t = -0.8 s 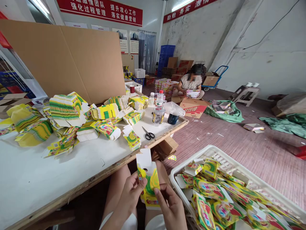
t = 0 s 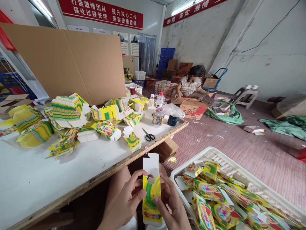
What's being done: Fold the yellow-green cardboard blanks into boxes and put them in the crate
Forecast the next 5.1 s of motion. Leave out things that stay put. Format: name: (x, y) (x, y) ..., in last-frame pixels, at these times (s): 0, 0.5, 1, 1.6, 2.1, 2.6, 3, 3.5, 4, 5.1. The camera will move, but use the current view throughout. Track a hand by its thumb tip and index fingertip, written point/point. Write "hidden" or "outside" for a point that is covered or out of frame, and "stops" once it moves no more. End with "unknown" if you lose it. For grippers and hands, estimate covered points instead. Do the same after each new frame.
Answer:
yellow-green cardboard box: (152, 192) (153, 201) (154, 201) (152, 200) (151, 200) (154, 202) (204, 188) hidden hidden hidden
yellow-green cardboard box: hidden hidden hidden hidden hidden hidden (132, 140) (133, 141) (154, 171) (151, 191)
left hand: (145, 189)/(146, 173) (149, 197)/(150, 180) (151, 195)/(153, 179) (148, 194)/(153, 178) (149, 195)/(153, 178) (154, 196)/(157, 180) (141, 166)/(141, 151) (138, 154)/(134, 142) (143, 185)/(153, 178) (152, 183)/(162, 178)
right hand: (156, 195)/(158, 176) (159, 187)/(155, 192) (167, 185)/(160, 181) (155, 188)/(155, 179) (153, 187)/(155, 178) (158, 187)/(157, 183) (193, 181)/(194, 175) (173, 182)/(170, 180) (168, 180)/(163, 174) (161, 187)/(162, 178)

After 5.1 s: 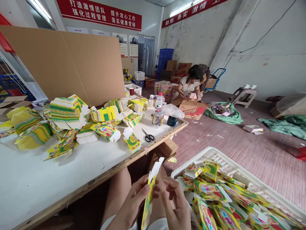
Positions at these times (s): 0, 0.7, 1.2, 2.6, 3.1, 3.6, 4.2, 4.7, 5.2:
yellow-green cardboard box: (150, 194) (157, 191) (149, 189) (157, 205) (156, 204) (153, 204) (156, 207) (163, 203) (224, 174)
left hand: (152, 185)/(161, 180) (156, 195)/(165, 187) (151, 182)/(155, 186) (157, 203)/(154, 188) (156, 196)/(155, 181) (154, 197)/(155, 178) (157, 201)/(156, 182) (157, 184)/(160, 175) (137, 161)/(138, 151)
right hand: (161, 188)/(161, 179) (161, 188)/(159, 189) (153, 196)/(152, 178) (162, 188)/(160, 191) (162, 192)/(156, 182) (155, 189)/(157, 179) (160, 185)/(159, 185) (173, 187)/(172, 189) (181, 183)/(181, 182)

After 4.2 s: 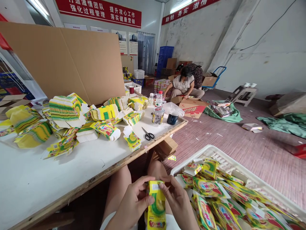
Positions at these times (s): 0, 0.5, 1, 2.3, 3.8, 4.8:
yellow-green cardboard box: (156, 204) (163, 199) (224, 170) stops
yellow-green cardboard box: hidden (132, 139) (132, 139) (150, 183) (154, 183) (157, 196)
left hand: (157, 197)/(157, 180) (157, 182)/(160, 172) (138, 159)/(138, 149) (146, 179)/(155, 167) (150, 183)/(146, 164) (158, 201)/(154, 170)
right hand: (160, 183)/(159, 183) (173, 184)/(172, 187) (181, 181)/(180, 179) (159, 184)/(157, 181) (157, 186)/(160, 171) (165, 184)/(166, 168)

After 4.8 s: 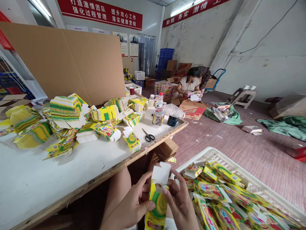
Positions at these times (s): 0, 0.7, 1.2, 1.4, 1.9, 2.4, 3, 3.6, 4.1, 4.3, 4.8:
yellow-green cardboard box: (157, 199) (155, 202) (154, 201) (153, 200) (154, 204) (201, 185) (212, 189) stops
yellow-green cardboard box: hidden hidden hidden hidden hidden (132, 140) (132, 141) (160, 169) (150, 183) stops
left hand: (159, 205)/(155, 172) (153, 198)/(157, 179) (152, 200)/(157, 177) (152, 197)/(152, 175) (155, 196)/(157, 182) (143, 160)/(141, 146) (134, 151)/(138, 148) (156, 196)/(157, 173) (143, 179)/(155, 172) (146, 177)/(155, 171) (148, 173)/(145, 164)
right hand: (166, 187)/(166, 171) (158, 189)/(156, 179) (156, 189)/(157, 179) (159, 186)/(158, 178) (160, 188)/(160, 188) (191, 177)/(192, 174) (171, 181)/(169, 179) (167, 181)/(164, 179) (158, 188)/(154, 183) (159, 188)/(154, 184) (154, 187)/(154, 197)

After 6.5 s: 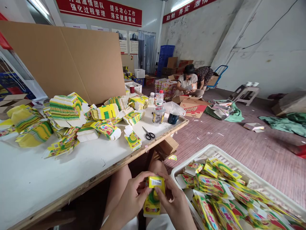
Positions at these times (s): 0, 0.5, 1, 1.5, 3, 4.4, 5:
yellow-green cardboard box: (154, 195) (153, 197) (154, 199) (195, 182) hidden hidden hidden
yellow-green cardboard box: hidden hidden hidden (132, 139) (154, 192) (166, 207) (165, 205)
left hand: (153, 185)/(156, 175) (152, 187)/(154, 174) (152, 189)/(154, 174) (151, 173)/(155, 163) (150, 188)/(160, 179) (161, 199)/(163, 182) (161, 200)/(165, 180)
right hand: (156, 185)/(156, 173) (156, 187)/(155, 174) (161, 182)/(158, 177) (187, 178)/(186, 177) (158, 189)/(157, 182) (171, 191)/(164, 187) (166, 193)/(164, 181)

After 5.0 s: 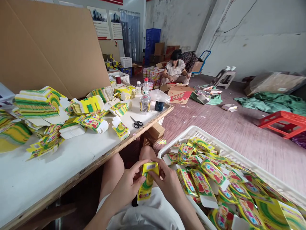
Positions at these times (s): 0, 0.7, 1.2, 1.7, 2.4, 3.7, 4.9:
yellow-green cardboard box: hidden hidden hidden (121, 129) (122, 131) (139, 164) (144, 174)
left hand: (145, 177)/(149, 160) (147, 174)/(148, 159) (151, 166)/(152, 157) (135, 158)/(135, 150) (126, 140)/(125, 138) (141, 158)/(147, 155) (141, 173)/(142, 158)
right hand: (151, 170)/(149, 161) (153, 165)/(150, 163) (158, 164)/(158, 166) (199, 132)/(202, 133) (156, 155)/(154, 156) (144, 167)/(143, 162) (149, 167)/(147, 163)

